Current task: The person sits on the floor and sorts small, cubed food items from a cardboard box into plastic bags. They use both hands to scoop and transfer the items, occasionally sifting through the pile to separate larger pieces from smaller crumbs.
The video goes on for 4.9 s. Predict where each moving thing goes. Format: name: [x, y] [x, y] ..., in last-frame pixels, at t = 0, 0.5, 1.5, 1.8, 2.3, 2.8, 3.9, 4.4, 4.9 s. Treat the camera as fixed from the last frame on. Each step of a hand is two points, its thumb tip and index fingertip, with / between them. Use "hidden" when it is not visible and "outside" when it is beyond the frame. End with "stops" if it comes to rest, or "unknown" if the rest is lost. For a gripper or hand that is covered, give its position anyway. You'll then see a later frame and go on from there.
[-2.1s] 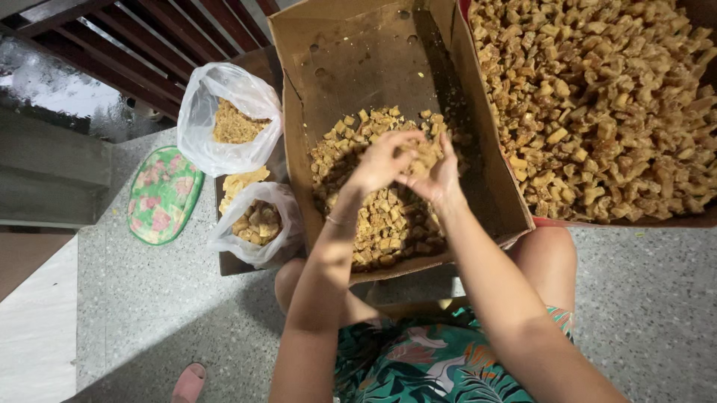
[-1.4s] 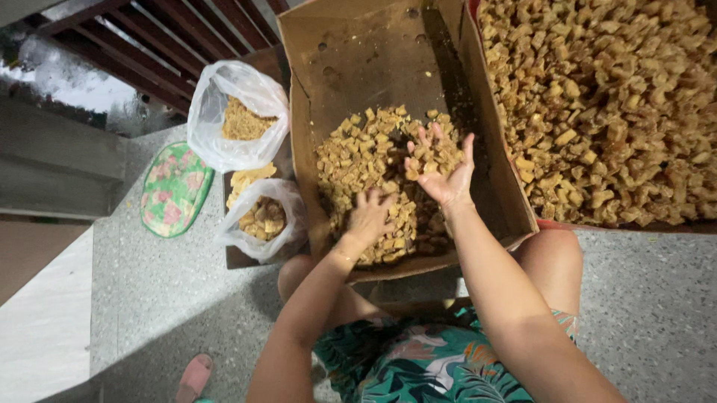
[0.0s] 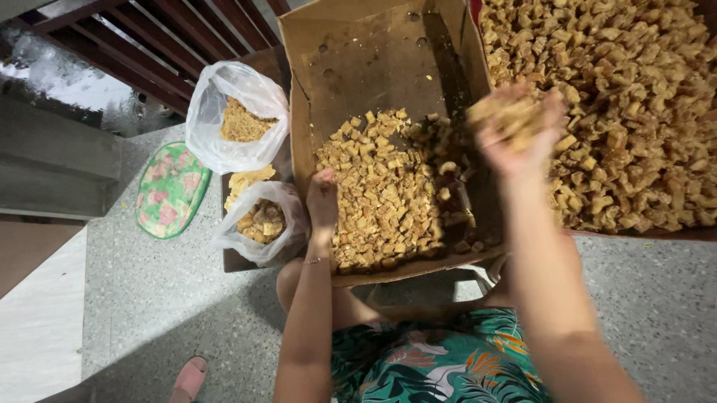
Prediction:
handful of fried food cubes: hidden hidden [393, 174] [399, 180] [419, 187] [434, 167] [432, 170] [426, 179] [430, 167]
left hand: [334, 183]/[334, 173] [342, 151]/[325, 130] [392, 199]/[388, 160] [389, 194]/[394, 171] [423, 162]/[422, 159] [399, 205]/[402, 204] [372, 186]/[372, 172] [425, 159]/[441, 155] [349, 180]/[348, 171]
right hand: [557, 87]/[530, 99] [679, 20]/outside [400, 195]/[403, 161] [408, 177]/[399, 168] [436, 153]/[405, 155] [457, 147]/[437, 141] [456, 150]/[434, 142] [455, 150]/[417, 144] [459, 145]/[437, 143]

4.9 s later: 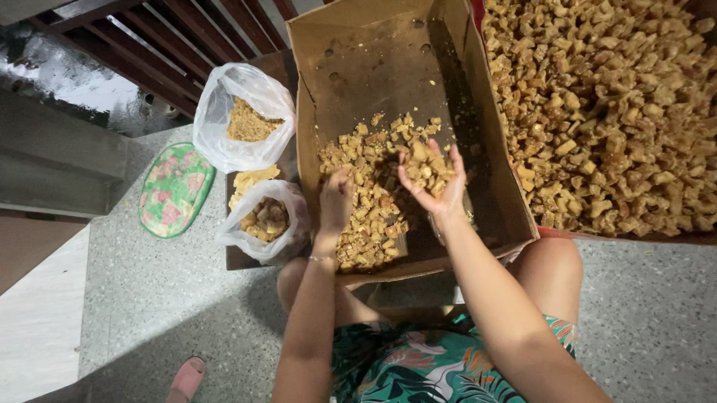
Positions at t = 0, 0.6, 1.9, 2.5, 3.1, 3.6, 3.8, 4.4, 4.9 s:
handful of fried food cubes: hidden hidden [439, 163] [469, 152] [460, 159] [440, 169] [425, 172] [432, 166] [431, 174]
left hand: [348, 179]/[347, 170] [355, 195]/[345, 177] [431, 174]/[437, 161] [438, 188]/[447, 186] [399, 223]/[409, 213] [383, 206]/[383, 180] [377, 173]/[379, 179] [383, 201]/[387, 177] [372, 210]/[374, 208]
right hand: [456, 144]/[434, 143] [653, 31]/[699, 8] [438, 172]/[441, 164] [468, 133]/[462, 139] [468, 144]/[464, 131] [458, 147]/[444, 147] [442, 148]/[425, 149] [450, 143]/[432, 144] [453, 149]/[429, 144]

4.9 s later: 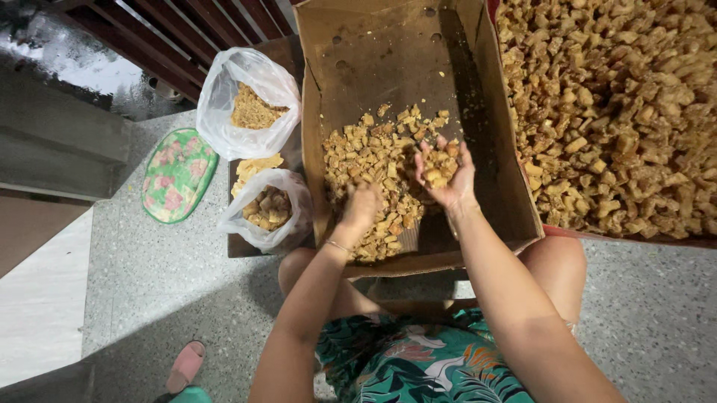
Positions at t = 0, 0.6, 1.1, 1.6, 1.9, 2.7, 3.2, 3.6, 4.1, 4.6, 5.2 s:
left hand: [378, 200]/[380, 198] [397, 147]/[404, 135] [375, 179]/[372, 175] [254, 163]/[259, 161] [232, 178]/[229, 184] [423, 192]/[417, 157] [412, 149]/[407, 144] [372, 158]/[358, 137] [373, 199]/[359, 172] [361, 168]/[362, 158] [414, 156]/[418, 150]
right hand: [463, 141]/[439, 136] [448, 143]/[430, 142] [633, 53]/[637, 53] [470, 127]/[482, 107] [426, 166]/[436, 147] [445, 164]/[447, 156] [434, 141]/[410, 148] [444, 139]/[417, 135] [439, 144]/[417, 137] [448, 140]/[407, 142] [423, 146]/[399, 157]

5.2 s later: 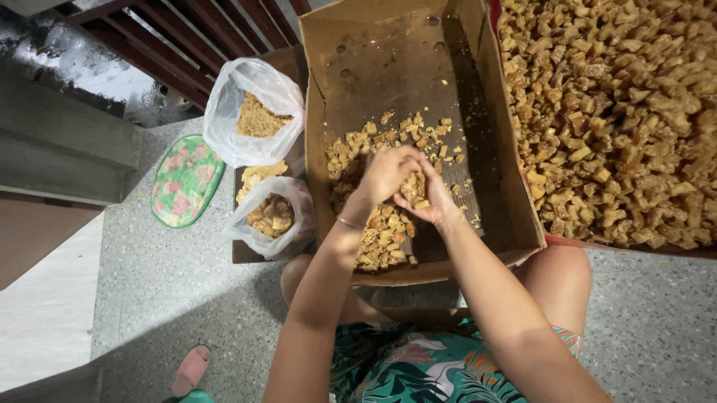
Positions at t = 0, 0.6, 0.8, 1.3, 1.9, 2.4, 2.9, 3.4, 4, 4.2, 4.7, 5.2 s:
handful of fried food cubes: [413, 187] [414, 185] [411, 188] [409, 193] [407, 188] [418, 180] [429, 174] [418, 182] [419, 177] [420, 175] hidden hidden
left hand: [413, 165]/[418, 159] [404, 159]/[411, 159] [412, 170]/[411, 161] [407, 181]/[410, 171] [402, 165]/[407, 161] [404, 164]/[409, 157] [379, 237]/[363, 200] [364, 170]/[366, 170] [369, 152]/[376, 147] [346, 174]/[349, 176] [401, 221]/[396, 180] [415, 245]/[414, 197]
right hand: [422, 155]/[399, 165] [420, 155]/[401, 163] [421, 155]/[401, 163] [416, 156]/[404, 164] [410, 160]/[396, 166] [426, 159]/[402, 159] [450, 150]/[424, 147] [445, 158]/[412, 152] [433, 156]/[412, 153] [434, 154]/[415, 149] outside/[658, 24] [454, 120]/[450, 125]

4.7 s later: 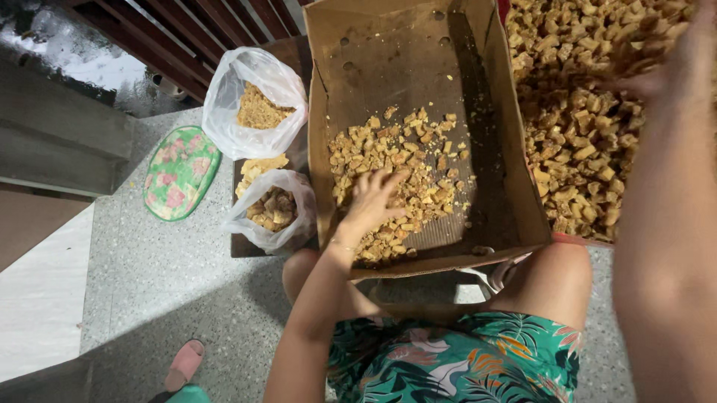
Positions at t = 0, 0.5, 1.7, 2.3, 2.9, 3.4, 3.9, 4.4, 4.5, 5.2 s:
left hand: [404, 215]/[400, 174] [417, 240]/[417, 192] [396, 150]/[391, 132] [408, 155]/[410, 150] [356, 134]/[359, 113] [371, 141]/[359, 113] [362, 139]/[361, 130] [374, 167]/[372, 151] [373, 160]/[374, 148] [414, 151]/[428, 136]
right hand: outside/[664, 24] [462, 114]/[458, 119] [454, 149]/[436, 149] [456, 148]/[429, 133] [451, 139]/[432, 139] outside/[690, 2] [455, 121]/[450, 123] [434, 163]/[428, 162] [434, 160]/[426, 159] [484, 145]/[466, 136]

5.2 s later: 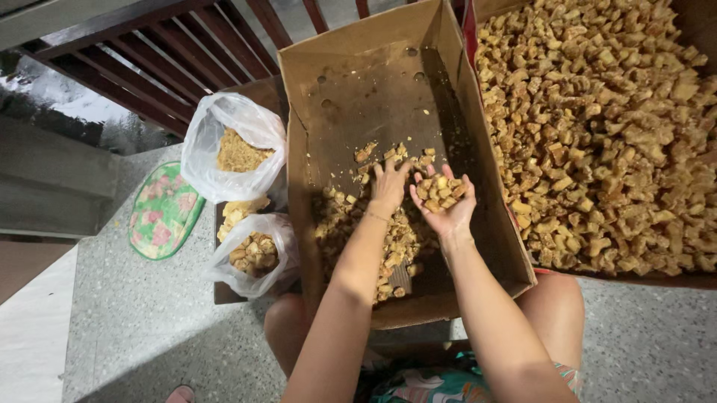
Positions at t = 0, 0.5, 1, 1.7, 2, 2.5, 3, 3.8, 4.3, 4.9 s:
handful of fried food cubes: [440, 191] [429, 194] [426, 191] [428, 188] [417, 196] [429, 213] hidden hidden hidden hidden
left hand: [397, 180]/[410, 165] [424, 192]/[426, 180] [366, 137]/[351, 123] [375, 143]/[368, 145] [419, 190]/[420, 182] [347, 213]/[350, 208] [336, 211]/[342, 205] [382, 186]/[382, 175] [429, 172]/[442, 147] [417, 171]/[423, 160]
right hand: [465, 176]/[446, 167] [451, 179]/[425, 170] [445, 174]/[431, 175] [445, 172]/[432, 167] [436, 176]/[414, 170] [451, 193]/[429, 189] [630, 85]/[591, 101] [425, 203]/[434, 177] [424, 201]/[444, 175] [438, 174]/[442, 168]

